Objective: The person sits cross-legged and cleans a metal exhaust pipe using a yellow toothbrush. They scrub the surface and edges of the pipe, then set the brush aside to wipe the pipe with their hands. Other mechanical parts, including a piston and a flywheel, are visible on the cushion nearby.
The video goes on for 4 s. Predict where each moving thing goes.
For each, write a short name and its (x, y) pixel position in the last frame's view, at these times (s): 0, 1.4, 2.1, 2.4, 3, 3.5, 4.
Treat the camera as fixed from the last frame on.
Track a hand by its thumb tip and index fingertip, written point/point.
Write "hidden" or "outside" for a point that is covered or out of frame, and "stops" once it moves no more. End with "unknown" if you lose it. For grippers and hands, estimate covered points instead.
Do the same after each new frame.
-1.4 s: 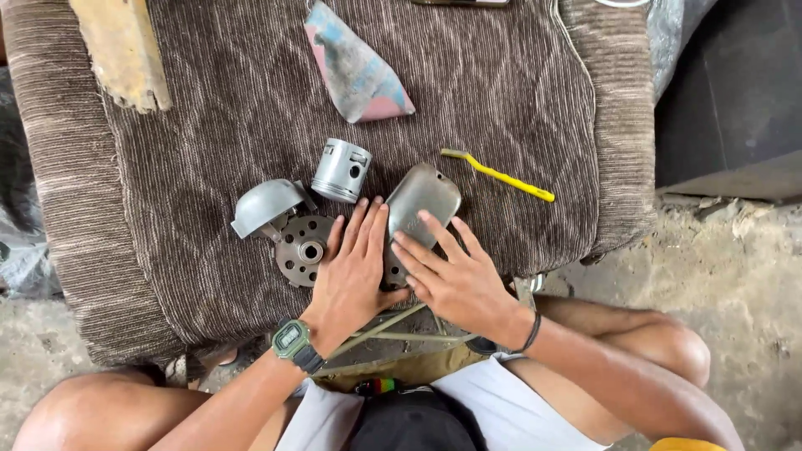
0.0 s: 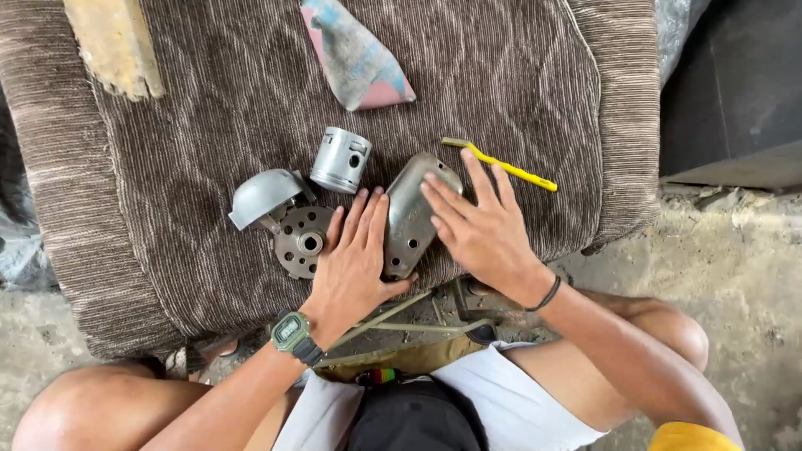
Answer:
right hand: (432, 216)/(422, 183) (445, 186)/(428, 163) (439, 175)/(422, 158) (442, 176)/(427, 162) (444, 175)/(430, 164) (444, 177)/(433, 169) (454, 181)/(442, 177)

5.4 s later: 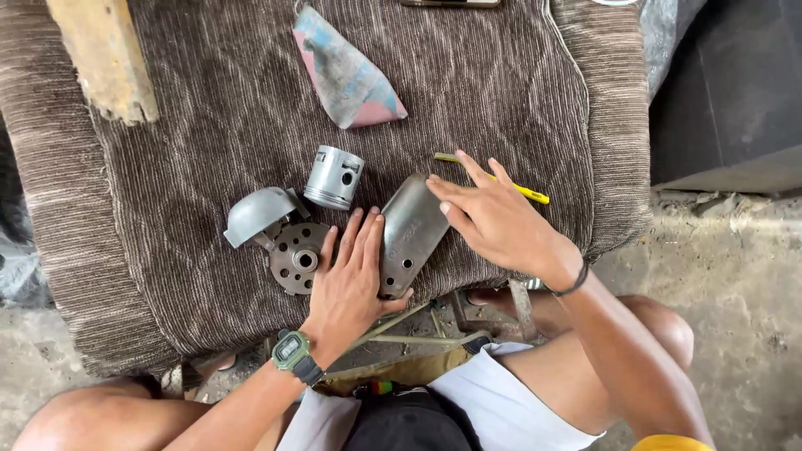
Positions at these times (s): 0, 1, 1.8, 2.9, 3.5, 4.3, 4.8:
oblong metal exhaust cover with holes: (412, 232) (411, 233) (416, 227) (415, 233) (432, 256) (401, 242) (405, 252)
small dark scrap of sandpaper: hidden hidden hidden (474, 205) (469, 226) (443, 218) (425, 212)
left hand: (414, 298)/(378, 217) (412, 297)/(379, 216) (403, 289)/(389, 204) (404, 274)/(410, 204) (432, 285)/(422, 226) (418, 266)/(417, 258) (411, 283)/(422, 267)
right hand: (443, 208)/(430, 187) (450, 215)/(433, 190) (460, 209)/(450, 190) (481, 210)/(474, 206) (482, 218)/(468, 218) (421, 248)/(410, 223) (426, 237)/(423, 234)

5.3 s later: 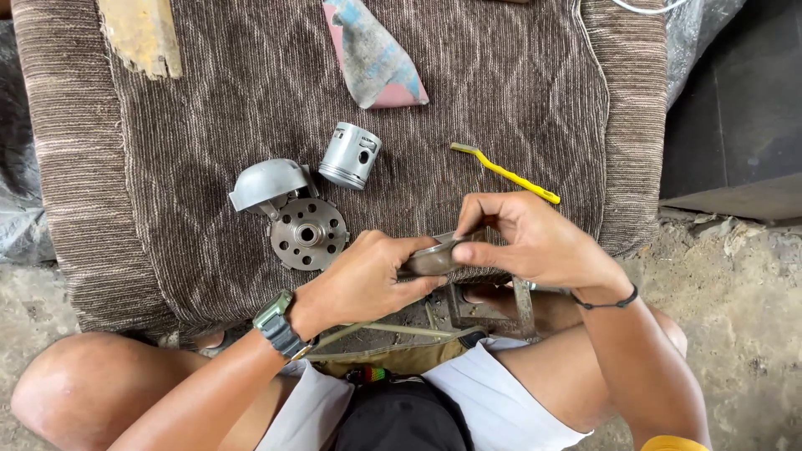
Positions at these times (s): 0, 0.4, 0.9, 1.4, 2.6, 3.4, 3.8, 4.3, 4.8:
right hand: (456, 252)/(457, 247) (452, 251)/(456, 255) (443, 257)/(453, 253) (445, 257)/(459, 251) (440, 257)/(458, 255) (431, 253)/(454, 256) (436, 250)/(453, 249) (457, 255)/(451, 268) (446, 251)/(442, 262)

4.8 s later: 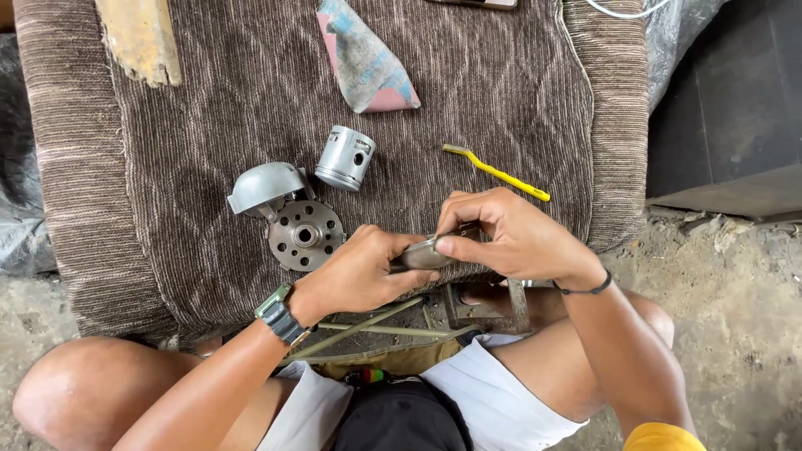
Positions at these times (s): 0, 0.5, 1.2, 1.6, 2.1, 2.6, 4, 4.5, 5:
oblong metal exhaust cover with holes: (429, 254) (432, 257) (432, 256) (439, 253) (441, 254) (437, 244) (427, 234) (419, 237) (404, 237)
left hand: (428, 274)/(429, 273) (431, 278)/(422, 282) (435, 275)/(426, 279) (438, 276)/(435, 273) (438, 277)/(441, 265) (438, 269)/(440, 244) (434, 264)/(414, 279) (440, 257)/(435, 234) (428, 256)/(412, 261)
right hand: (439, 242)/(435, 253) (443, 240)/(444, 258) (444, 245)/(460, 258) (456, 246)/(456, 243) (459, 247)/(467, 247) (455, 232)/(446, 213) (432, 226)/(430, 181) (427, 229)/(435, 211) (423, 232)/(422, 214)

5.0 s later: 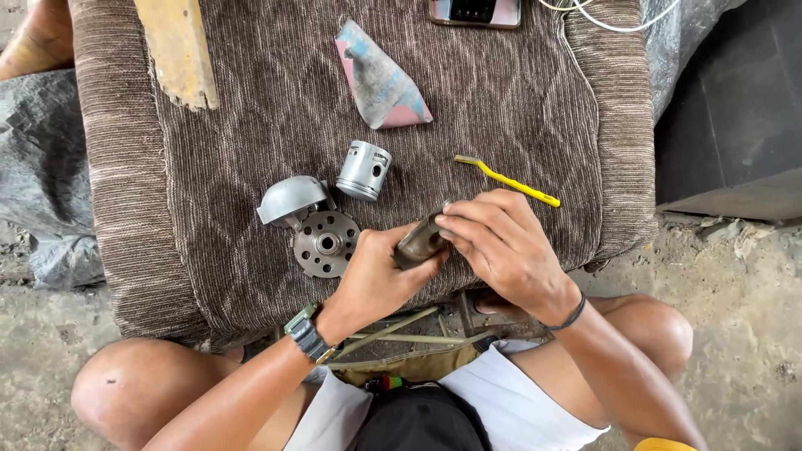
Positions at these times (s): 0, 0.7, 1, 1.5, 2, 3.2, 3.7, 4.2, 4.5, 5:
left hand: (444, 258)/(429, 263) (440, 257)/(425, 266) (442, 258)/(423, 271) (444, 263)/(429, 274) (434, 264)/(418, 278) stops
right hand: (439, 234)/(438, 218) (444, 231)/(438, 220) (422, 265)/(414, 242) (427, 277)/(417, 250) (442, 252)/(430, 226) (420, 285)/(408, 259) (421, 280)/(410, 253) (420, 286)/(411, 262) (428, 279)/(416, 250) (437, 265)/(427, 234)

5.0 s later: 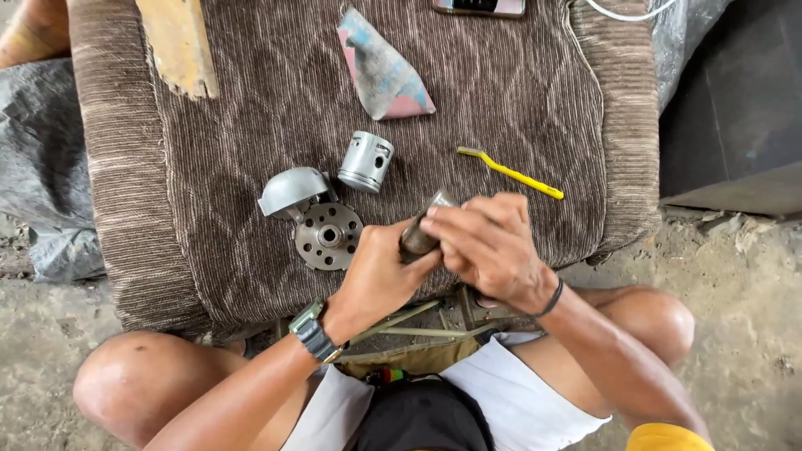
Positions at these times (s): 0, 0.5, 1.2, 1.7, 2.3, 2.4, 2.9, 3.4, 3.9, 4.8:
oblong metal exhaust cover with holes: (424, 228) (421, 232) (420, 228) (420, 228) (422, 235) (426, 233) (419, 241) stops
right hand: (439, 255)/(429, 225) (445, 235)/(432, 213) (433, 261)/(418, 233) (434, 261)/(418, 232) (455, 240)/(441, 216) (440, 266)/(426, 240) (447, 250)/(432, 225) (453, 232)/(436, 209) (446, 258)/(430, 225) (464, 242)/(443, 221)

